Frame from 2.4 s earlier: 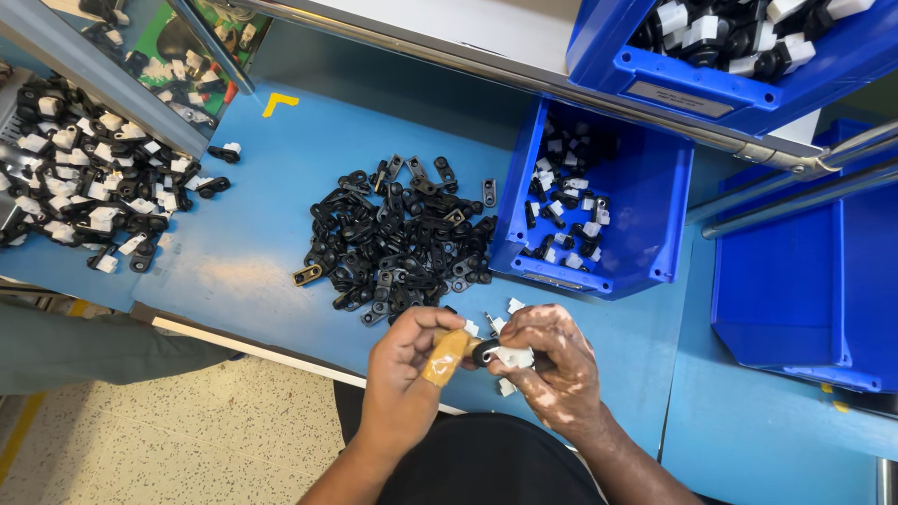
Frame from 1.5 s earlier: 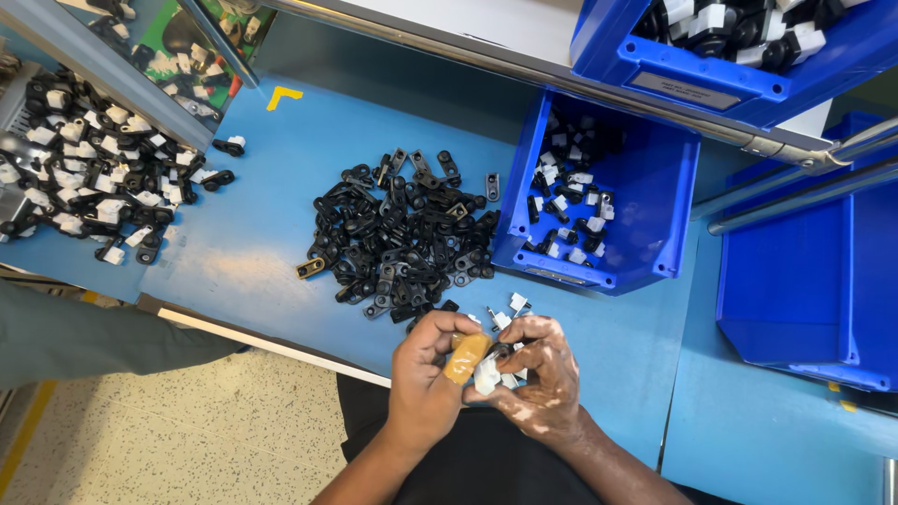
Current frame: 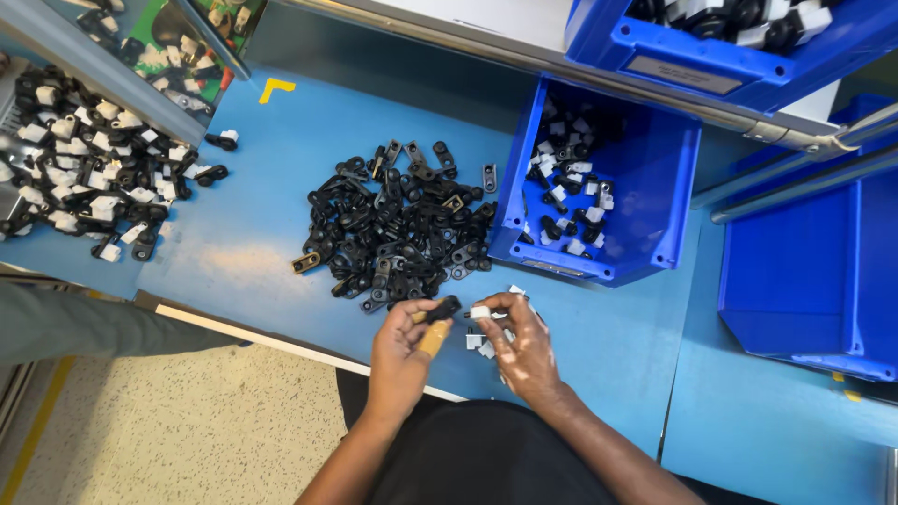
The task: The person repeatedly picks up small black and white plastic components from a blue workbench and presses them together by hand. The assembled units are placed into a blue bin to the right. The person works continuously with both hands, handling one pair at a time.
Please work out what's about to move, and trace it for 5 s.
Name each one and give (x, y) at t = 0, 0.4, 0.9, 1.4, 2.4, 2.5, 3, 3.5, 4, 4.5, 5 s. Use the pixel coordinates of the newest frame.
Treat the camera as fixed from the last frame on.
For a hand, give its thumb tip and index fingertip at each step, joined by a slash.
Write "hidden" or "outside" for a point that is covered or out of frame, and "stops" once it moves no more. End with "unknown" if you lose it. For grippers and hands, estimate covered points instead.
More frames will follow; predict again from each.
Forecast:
black plastic lever: (442, 310) (457, 345) (469, 356) (466, 361) (466, 352) (471, 353) (479, 345) (501, 348) (525, 365) (510, 351) (505, 337)
white plastic block with pin: (480, 311) (476, 333) (478, 340) (481, 347) (483, 349) (486, 347) (494, 345) (507, 359) (562, 374) (504, 374) (508, 360)
left hand: (441, 337)/(439, 308) (448, 344)/(453, 322) (449, 346)/(459, 337) (453, 347)/(461, 344) (468, 375)/(458, 354) (468, 373)/(463, 351) (468, 359)/(468, 325) (483, 360)/(473, 337) (493, 375)/(478, 351) (502, 343)/(487, 324) (488, 321)/(485, 302)
right hand: (478, 325)/(483, 312) (481, 343)/(486, 323) (493, 348)/(481, 337) (492, 356)/(483, 339) (486, 361)/(494, 332) (487, 358)/(495, 328) (488, 363)/(495, 332) (492, 380)/(519, 347) (534, 394)/(541, 366) (496, 393)/(513, 356) (503, 371)/(523, 347)

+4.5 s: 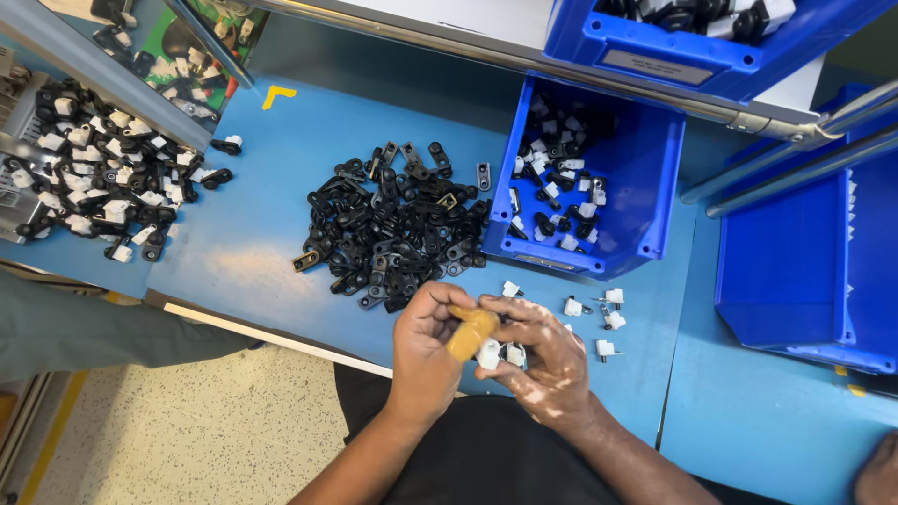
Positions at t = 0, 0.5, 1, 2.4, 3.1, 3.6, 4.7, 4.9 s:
black plastic lever: (494, 331) (491, 319) (531, 305) hidden hidden hidden hidden hidden
white plastic block with pin: (488, 353) (494, 342) (518, 328) hidden hidden hidden hidden hidden
black plastic lever: hidden hidden hidden (446, 293) (501, 326) (525, 345) (528, 340) (540, 345)
white plastic block with pin: hidden hidden hidden (475, 313) (543, 319) (533, 330) (551, 349) (570, 343)
left hand: (486, 323)/(472, 305) (473, 303)/(470, 285) (499, 314)/(500, 287) (450, 304)/(441, 280) (492, 326)/(506, 318) (518, 343)/(518, 321) (513, 349)/(507, 320) (517, 346)/(510, 325)
right hand: (481, 373)/(497, 336) (490, 353)/(509, 329) (509, 341)/(537, 317) (478, 319)/(476, 304) (543, 327)/(545, 313) (536, 343)/(535, 316) (529, 363)/(542, 339) (549, 352)/(563, 330)

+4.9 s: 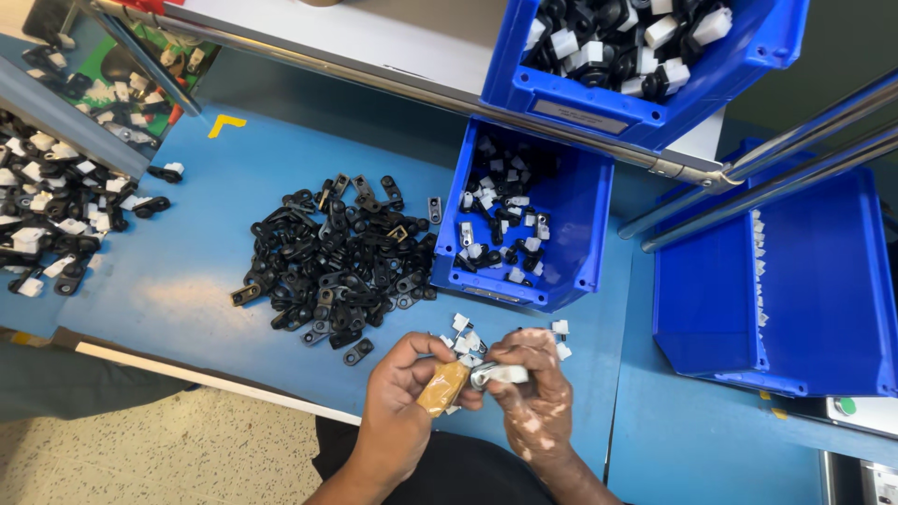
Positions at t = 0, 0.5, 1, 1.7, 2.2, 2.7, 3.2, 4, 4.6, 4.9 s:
white plastic block with pin: (508, 373) (482, 402) (477, 401) (508, 221) hidden hidden hidden hidden hidden hidden
black plastic lever: hidden hidden hidden (395, 374) (410, 364) (440, 383) (446, 395) (458, 379) (447, 378) (466, 387)
white plastic block with pin: hidden hidden hidden hidden (442, 350) (463, 369) (455, 379) (467, 355) (465, 381) (469, 368)
left hand: (458, 378)/(451, 357) (467, 366)/(460, 344) (460, 367)/(463, 344) (401, 380)/(402, 348) (415, 386)/(415, 357) (428, 381)/(449, 362) (435, 387)/(448, 365) (432, 379)/(449, 354) (434, 370)/(449, 383) (452, 398)/(456, 362)
right hand: (488, 383)/(502, 361) (474, 401)/(475, 380) (468, 412)/(494, 382) (496, 326)/(524, 297) (447, 364)/(442, 344) (468, 379)/(466, 363) (462, 386)/(456, 365) (469, 369)/(470, 348) (470, 388)/(463, 375) (471, 380)/(471, 352)

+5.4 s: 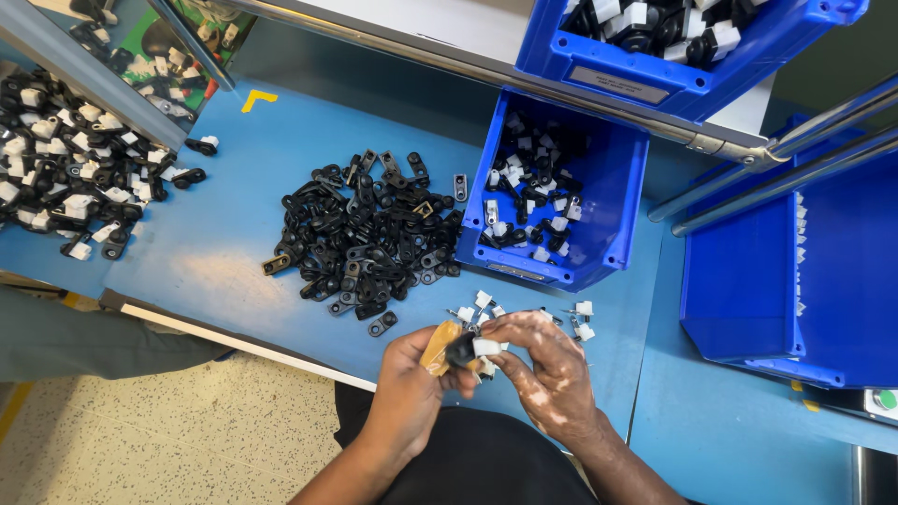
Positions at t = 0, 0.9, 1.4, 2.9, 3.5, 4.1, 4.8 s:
black plastic lever: (460, 351) (476, 334) (483, 347) (491, 358) (495, 375) hidden hidden
white plastic block with pin: (485, 346) (488, 350) (492, 364) (483, 383) (496, 403) hidden hidden
left hand: (461, 350)/(472, 339) (471, 362)/(460, 316) (468, 365)/(459, 330) (478, 366)/(471, 346) (442, 317)/(452, 301) (381, 351)/(390, 317) (400, 353)/(409, 324)
right hand: (492, 356)/(489, 338) (477, 368)/(497, 334) (485, 377)/(512, 350) (462, 407)/(503, 367) (481, 398)/(522, 347) (553, 313)/(575, 295) (571, 390)/(558, 357)

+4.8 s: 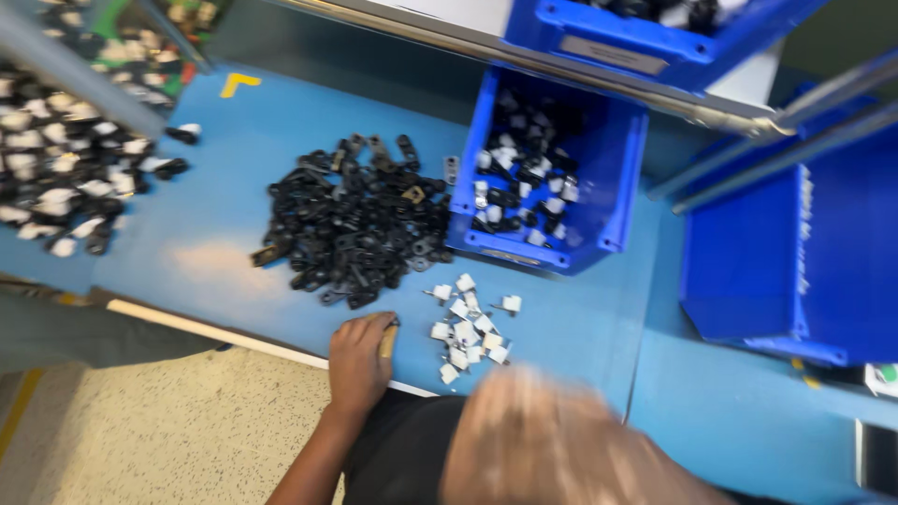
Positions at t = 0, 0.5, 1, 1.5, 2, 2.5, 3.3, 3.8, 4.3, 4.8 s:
white plastic block with pin: hidden hidden hidden hidden (494, 439) (507, 374) (490, 359) (475, 368) (489, 353) (496, 359)
bunch of black plastic levers: (351, 267) (351, 267) (354, 270) (401, 288) (388, 308) stops
left hand: (385, 344)/(390, 315) (328, 317)/(313, 293) (347, 262)/(310, 242) (405, 270)/(375, 244) (342, 297)/(330, 263) (363, 312)/(356, 290) (451, 357)/(465, 348) (452, 359)/(468, 370) (473, 377)/(474, 341) (461, 360)/(461, 334)
right hand: (552, 376)/(538, 343) (572, 322)/(556, 292) (594, 358)/(576, 327) (576, 420)/(552, 390) (503, 460)/(476, 425) (499, 391)/(490, 370) (490, 372)/(495, 345) (489, 382)/(483, 370) (482, 375)/(489, 337) (487, 376)/(509, 346)

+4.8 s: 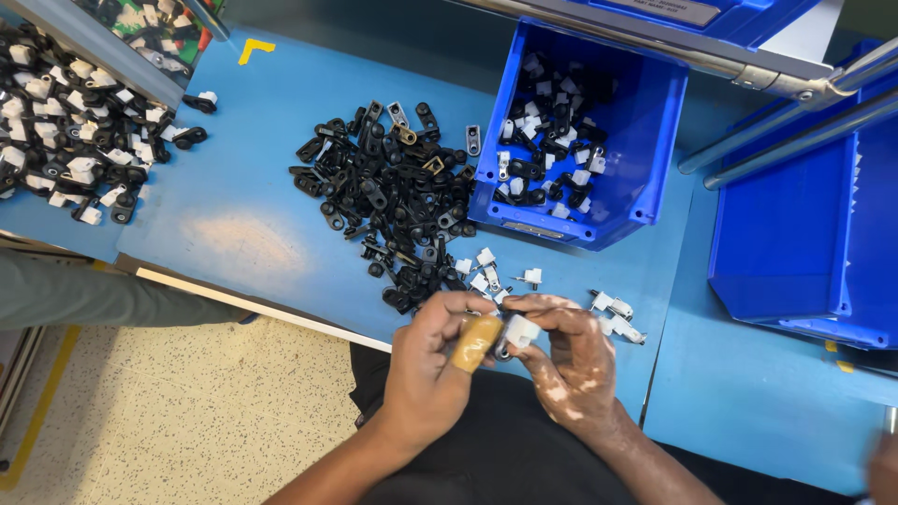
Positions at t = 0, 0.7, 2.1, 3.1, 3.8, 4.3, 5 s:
black plastic lever: (501, 337) (525, 332) hidden hidden hidden hidden hidden
white plastic block with pin: (522, 331) (558, 339) (560, 194) hidden hidden hidden hidden
black plastic lever: hidden hidden hidden (399, 305) (470, 328) (491, 322) (509, 328)
white plastic block with pin: hidden hidden hidden hidden (497, 323) (506, 314) (521, 336)
left hand: (486, 330)/(488, 305) (497, 338)/(491, 317) (401, 292)/(403, 267) (396, 327)/(395, 290) (462, 330)/(479, 325) (484, 339)/(486, 304) (489, 338)/(481, 317)
right hand: (513, 347)/(536, 318) (526, 346)/(547, 330) (558, 292)/(593, 236) (529, 307)/(540, 285) (503, 334)/(499, 319) (501, 334)/(507, 303) (503, 354)/(527, 323)

